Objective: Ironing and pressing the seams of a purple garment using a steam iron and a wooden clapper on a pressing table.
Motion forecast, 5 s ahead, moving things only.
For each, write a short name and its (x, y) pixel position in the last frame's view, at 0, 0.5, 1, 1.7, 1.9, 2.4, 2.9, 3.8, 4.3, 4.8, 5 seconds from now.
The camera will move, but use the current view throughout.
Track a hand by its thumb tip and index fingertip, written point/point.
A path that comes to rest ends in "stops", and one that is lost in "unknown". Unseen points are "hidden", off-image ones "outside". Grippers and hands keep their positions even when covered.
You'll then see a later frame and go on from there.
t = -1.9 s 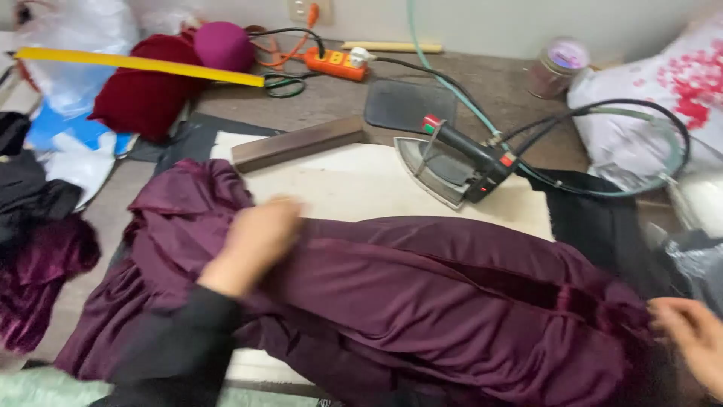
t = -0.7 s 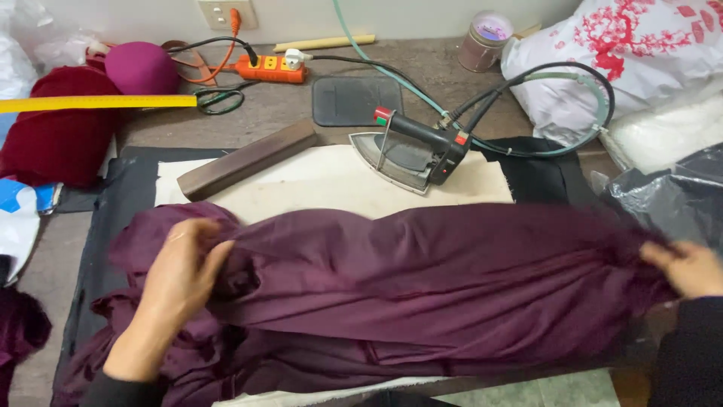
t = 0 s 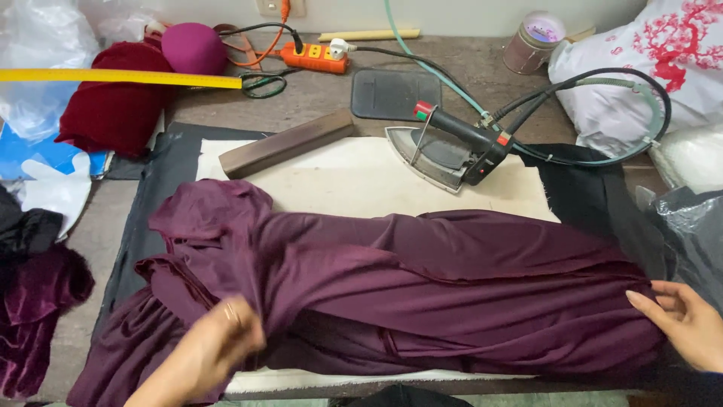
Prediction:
purple velvet garment: (361, 292) (376, 294) (365, 296) (367, 293) (365, 284) (363, 285) (372, 289) (377, 292) (365, 293) (368, 289) (358, 285)
left hand: (254, 339)/(255, 344) (255, 256)/(249, 228) (260, 243)/(267, 221) (224, 234)/(206, 221) (241, 283)/(230, 268) (212, 297)/(205, 305) (248, 228)/(244, 240) (274, 284)/(283, 242) (381, 326)/(386, 319) (307, 266)/(301, 250) (301, 267)/(299, 244)
right hand: (631, 296)/(647, 288) (662, 341)/(675, 345) (540, 237)/(534, 220) (616, 255)/(625, 248) (651, 316)/(649, 318) (683, 320)/(686, 325) (566, 230)/(557, 229) (532, 307)/(527, 259) (485, 310)/(477, 259) (544, 245)/(526, 214) (506, 157)/(502, 131)

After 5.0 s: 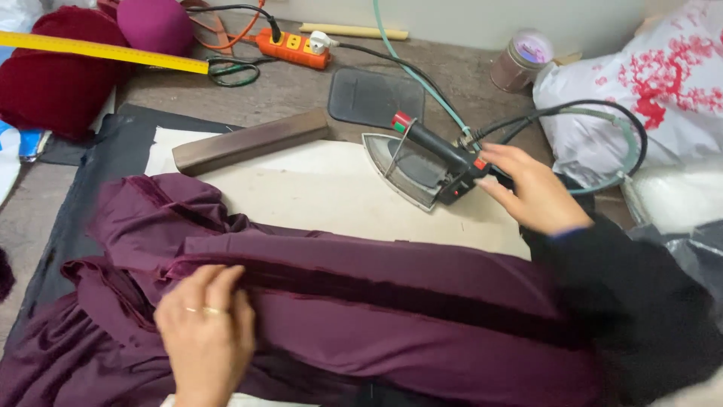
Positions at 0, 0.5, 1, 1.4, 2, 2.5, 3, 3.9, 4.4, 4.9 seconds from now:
purple velvet garment: (311, 311) (267, 310) (267, 310) (267, 310) (219, 327) (202, 335) (202, 335) (202, 335) (221, 342) (305, 322)
steam iron with black handle: (424, 164) (418, 166) (515, 212) (517, 320) (362, 301) (260, 299) (471, 230) (414, 159) stops
left hand: (242, 295)/(241, 269) (359, 328)/(356, 284) (359, 328)/(359, 286) (365, 348)/(375, 303) (180, 303)/(180, 265) (94, 343)/(91, 306) outside (250, 385)/(226, 368) (285, 391)/outside outside
right hand: (480, 186)/(478, 157) (397, 134)/(409, 152) (526, 203)/(546, 213) (524, 331)/(541, 324) (322, 310)/(378, 294) (180, 311)/(259, 283) (436, 205)/(475, 222) (401, 198)/(398, 183) (428, 265)/(432, 266) (602, 268)/(608, 270)

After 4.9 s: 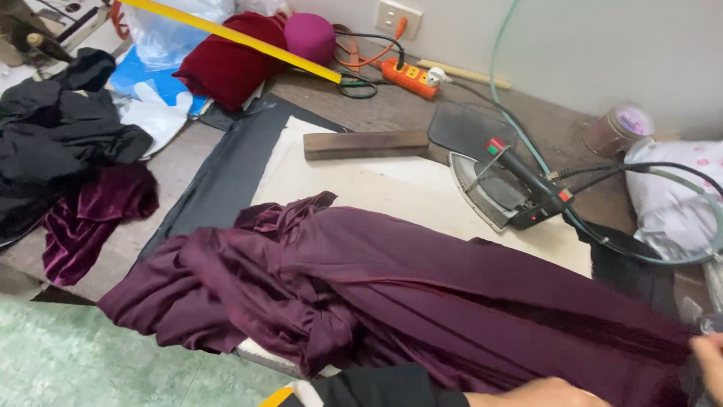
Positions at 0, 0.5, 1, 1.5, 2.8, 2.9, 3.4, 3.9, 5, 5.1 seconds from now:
purple velvet garment: (384, 300) (394, 305) (422, 307) (405, 304) (393, 303) (394, 300) (413, 306) stops
left hand: (556, 404)/(562, 405) (350, 214)/(344, 206) (401, 182)/(390, 183) (315, 235)/(303, 233) (341, 202)/(331, 208) (336, 200)/(329, 207) (321, 236)/(303, 241) (318, 230)/(302, 242) (356, 229)/(349, 226) (357, 229)/(334, 213)
right hand: (678, 339)/(684, 342) (627, 343)/(644, 361) (680, 401)/(684, 406) outside/(596, 383) (572, 267)/(573, 263) (570, 284)/(581, 278) outside (581, 359)/(571, 344) (540, 341)/(536, 308) (534, 337)/(529, 304)

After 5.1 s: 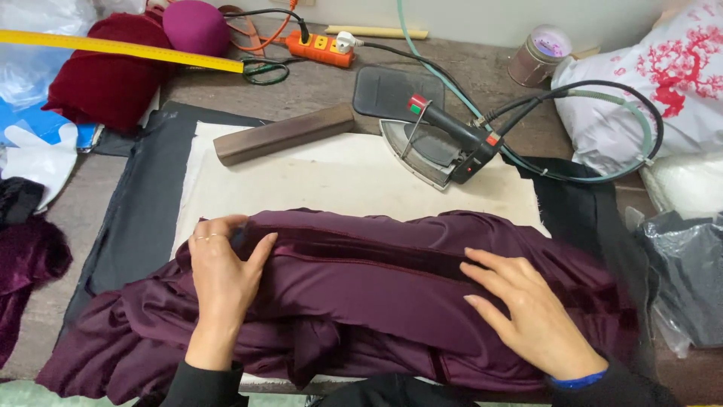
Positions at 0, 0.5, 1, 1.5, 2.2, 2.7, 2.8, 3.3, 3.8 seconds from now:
purple velvet garment: (356, 300) (309, 292) (293, 285) (293, 285) (292, 297) (263, 301) (262, 302) (255, 309) (255, 309)
steam iron with black handle: (438, 144) (436, 140) (429, 140) (453, 132) (465, 245) (381, 235) (363, 234) (275, 227) (407, 137)
left hand: (272, 237)/(243, 227) (366, 254)/(350, 230) (426, 282)/(412, 243) (380, 257)/(376, 244) (267, 227)/(239, 238) (244, 230)/(221, 226) (241, 233)/(219, 229) (179, 265)/(170, 262) outside
right hand: (470, 301)/(461, 269) (461, 132)/(465, 114) (413, 107)/(421, 126) (452, 108)/(485, 129) (471, 257)/(486, 234) (374, 238)/(420, 216) (349, 236)/(397, 213) (241, 221)/(297, 205) (373, 110)/(413, 116)

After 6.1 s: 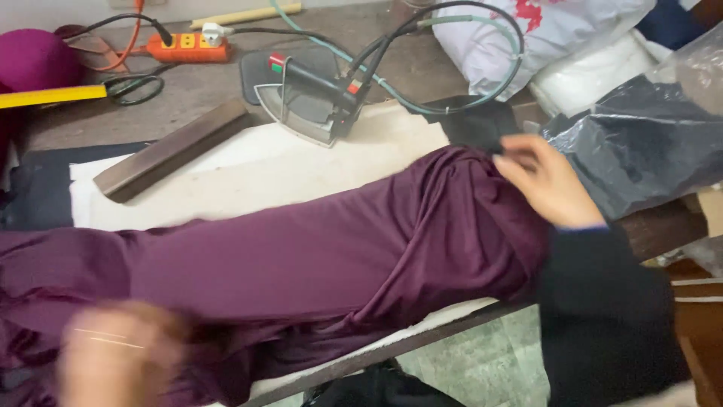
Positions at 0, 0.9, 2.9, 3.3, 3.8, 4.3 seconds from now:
purple velvet garment: (277, 266) (305, 266) (33, 345) (63, 361) (98, 340) (63, 370)
right hand: (497, 165)/(502, 146) (592, 109)/(599, 121) (189, 135)/(140, 148) (163, 124)/(113, 141) (278, 243)/(240, 238) (211, 272)/(161, 265)

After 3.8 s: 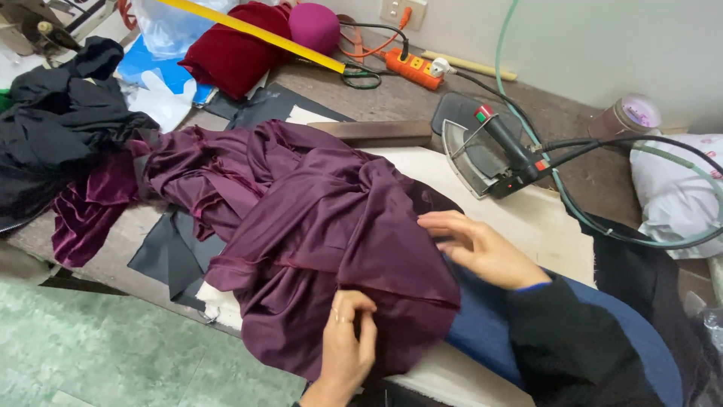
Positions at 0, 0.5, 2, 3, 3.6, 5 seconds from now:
purple velvet garment: (316, 232) (292, 235) (193, 85) (401, 236) (411, 248) (421, 264)
left hand: (364, 312)/(369, 312) (346, 300)/(346, 304) (56, 75)/outside outside (328, 204)/(326, 204) (287, 150)/(281, 160)
right hand: (443, 248)/(418, 225) (394, 237)/(368, 209) (324, 13)/outside (645, 262)/(625, 249) (610, 349)/(634, 347) outside

